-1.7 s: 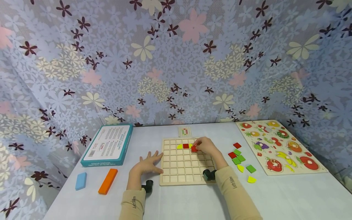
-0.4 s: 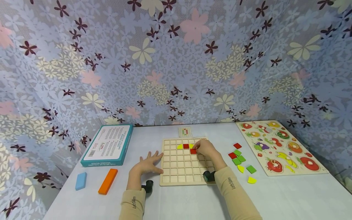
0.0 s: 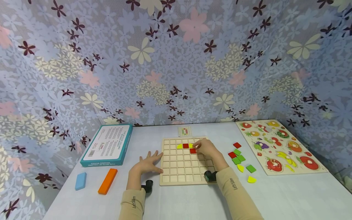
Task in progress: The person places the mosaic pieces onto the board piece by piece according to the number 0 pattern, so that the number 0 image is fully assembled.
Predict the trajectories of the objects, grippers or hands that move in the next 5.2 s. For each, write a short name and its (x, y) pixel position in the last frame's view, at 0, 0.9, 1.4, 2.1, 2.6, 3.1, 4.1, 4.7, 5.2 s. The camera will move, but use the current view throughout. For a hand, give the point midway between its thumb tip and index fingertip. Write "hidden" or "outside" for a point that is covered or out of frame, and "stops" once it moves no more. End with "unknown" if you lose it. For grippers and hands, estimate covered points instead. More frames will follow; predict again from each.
red square tile: (232, 155) (232, 155) (232, 155) (232, 155) (231, 153) (224, 147) (205, 145) (199, 148) (194, 155)
right hand: (199, 148) (215, 147) (224, 147) (234, 154) (232, 152) (226, 146) (209, 143) (204, 145) (200, 152)

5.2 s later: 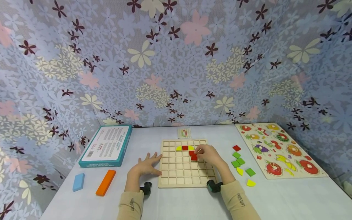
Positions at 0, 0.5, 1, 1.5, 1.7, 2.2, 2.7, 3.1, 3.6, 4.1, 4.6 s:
red square tile: (237, 148) (237, 148) (237, 148) (237, 148) (237, 148) (237, 148) (237, 148) (233, 149) (229, 150) (228, 150) (228, 147)
right hand: (200, 154) (200, 156) (200, 157) (199, 157) (199, 157) (207, 152) (219, 149) (229, 149) (230, 150) (231, 150) (229, 148)

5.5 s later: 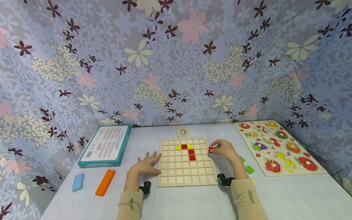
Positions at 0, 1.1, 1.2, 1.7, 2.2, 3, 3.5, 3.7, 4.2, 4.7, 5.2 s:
red square tile: (212, 150) (197, 158) (196, 158) (194, 162) stops
right hand: (214, 148) (202, 155) (201, 156) (199, 159) (199, 161) (198, 161) (198, 156) (201, 155) (217, 159) (228, 164) (236, 167)

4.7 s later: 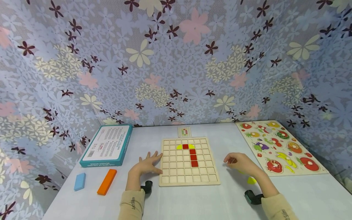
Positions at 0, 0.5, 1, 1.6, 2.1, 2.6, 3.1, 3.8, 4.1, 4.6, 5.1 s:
yellow quarter-circle tile: (241, 170) (241, 170) (239, 169) (240, 169) (234, 162) (225, 161) (215, 163) (201, 165) (198, 168) (195, 170) (196, 170)
right hand: (229, 164) (237, 167) (240, 169) (240, 169) (233, 160) (226, 159) (219, 161) (204, 163) (203, 165) (202, 167) (200, 167)

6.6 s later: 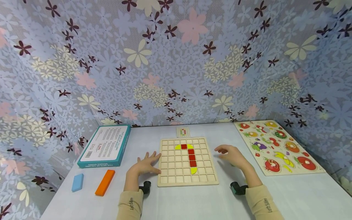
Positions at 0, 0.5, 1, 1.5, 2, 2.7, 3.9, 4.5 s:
green square tile: (232, 157) (232, 157) (231, 156) (230, 157) (221, 156) (210, 156) (188, 168) (187, 171)
right hand: (220, 153) (232, 156) (232, 156) (233, 155) (223, 153) (213, 154) (192, 164) (192, 168)

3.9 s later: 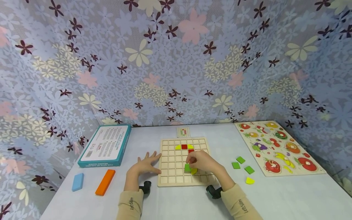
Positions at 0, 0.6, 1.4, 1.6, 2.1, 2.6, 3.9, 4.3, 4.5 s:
right hand: (193, 164) (192, 167) (193, 166) (196, 163) (213, 164) (224, 168) (247, 177) (251, 181) (250, 181)

